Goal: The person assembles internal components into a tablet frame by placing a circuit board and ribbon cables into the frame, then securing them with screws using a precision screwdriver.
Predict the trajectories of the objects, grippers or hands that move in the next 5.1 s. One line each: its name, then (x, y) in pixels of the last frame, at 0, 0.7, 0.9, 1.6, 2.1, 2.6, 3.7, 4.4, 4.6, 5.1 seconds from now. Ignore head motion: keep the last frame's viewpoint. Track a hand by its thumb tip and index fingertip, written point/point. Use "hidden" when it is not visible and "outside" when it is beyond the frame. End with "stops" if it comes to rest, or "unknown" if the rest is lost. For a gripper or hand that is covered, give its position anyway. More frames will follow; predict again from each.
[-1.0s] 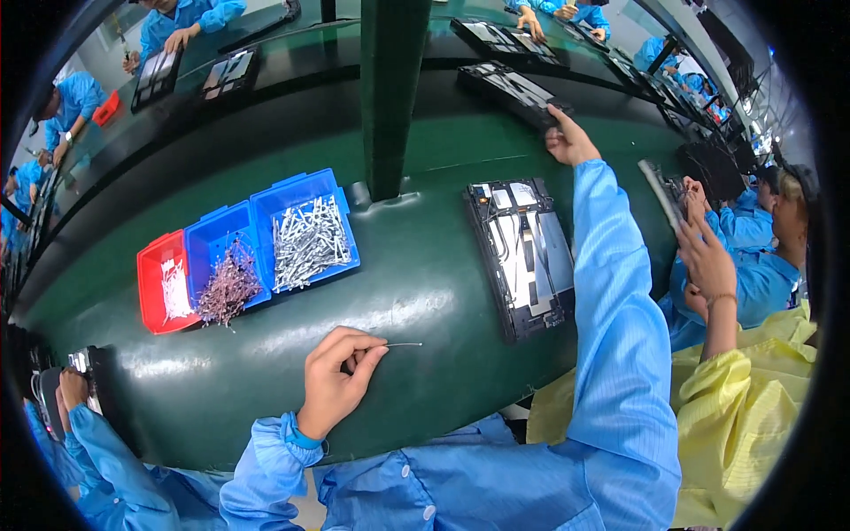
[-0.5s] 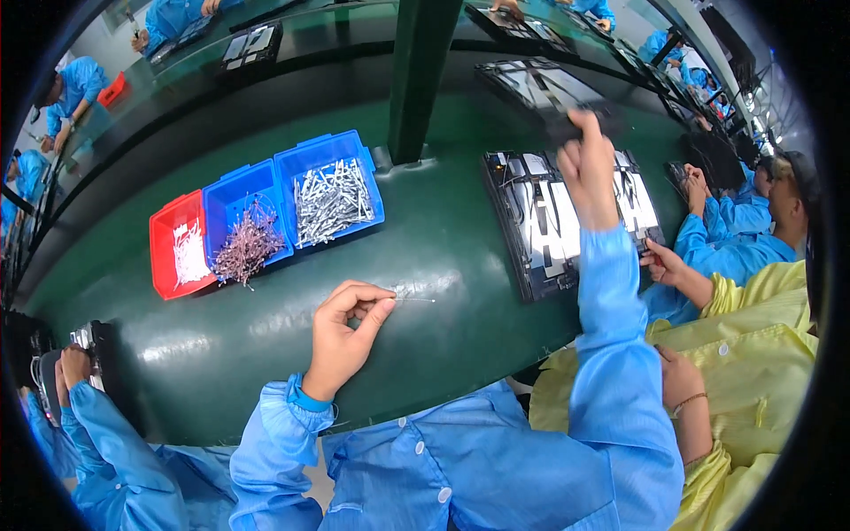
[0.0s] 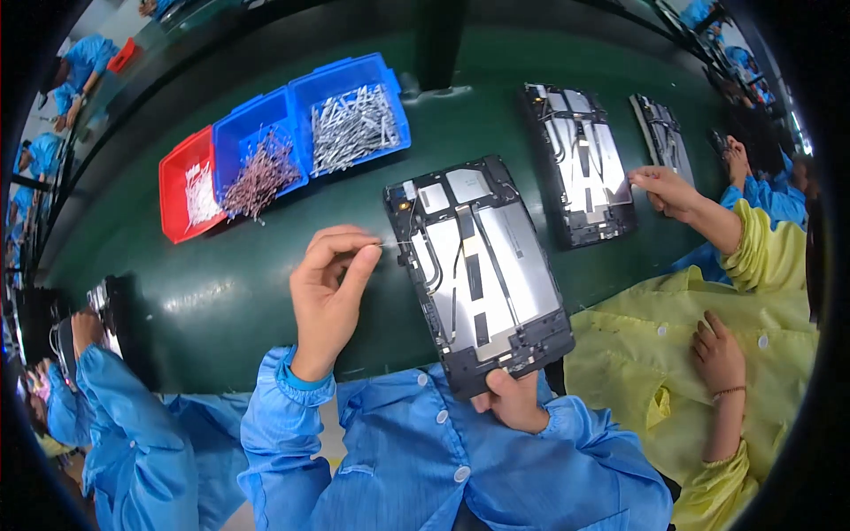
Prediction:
black tablet frame with silver panel: (477, 276) (459, 277) (459, 282) (459, 290) stops
thin small wire: (396, 244) (417, 269) (417, 272) (409, 284) (406, 268) (399, 258) (394, 259) (403, 255) stops
left hand: (374, 253)/(373, 241) (407, 279)/(403, 268) (408, 282)/(406, 270) (397, 291)/(397, 278) (395, 283)/(391, 261) (388, 262)/(386, 261) (387, 261)/(382, 265) (393, 263)/(384, 259) (397, 261)/(386, 256) (393, 256)/(382, 254)
right hand: (492, 370)/(481, 370) (482, 188)/(487, 164) (474, 190)/(474, 176) (423, 294)/(420, 278) (425, 276)/(426, 263) (418, 264)/(418, 254) (414, 266)/(413, 255) (426, 263)/(431, 255) (427, 262)/(432, 254) (460, 169)/(460, 165)

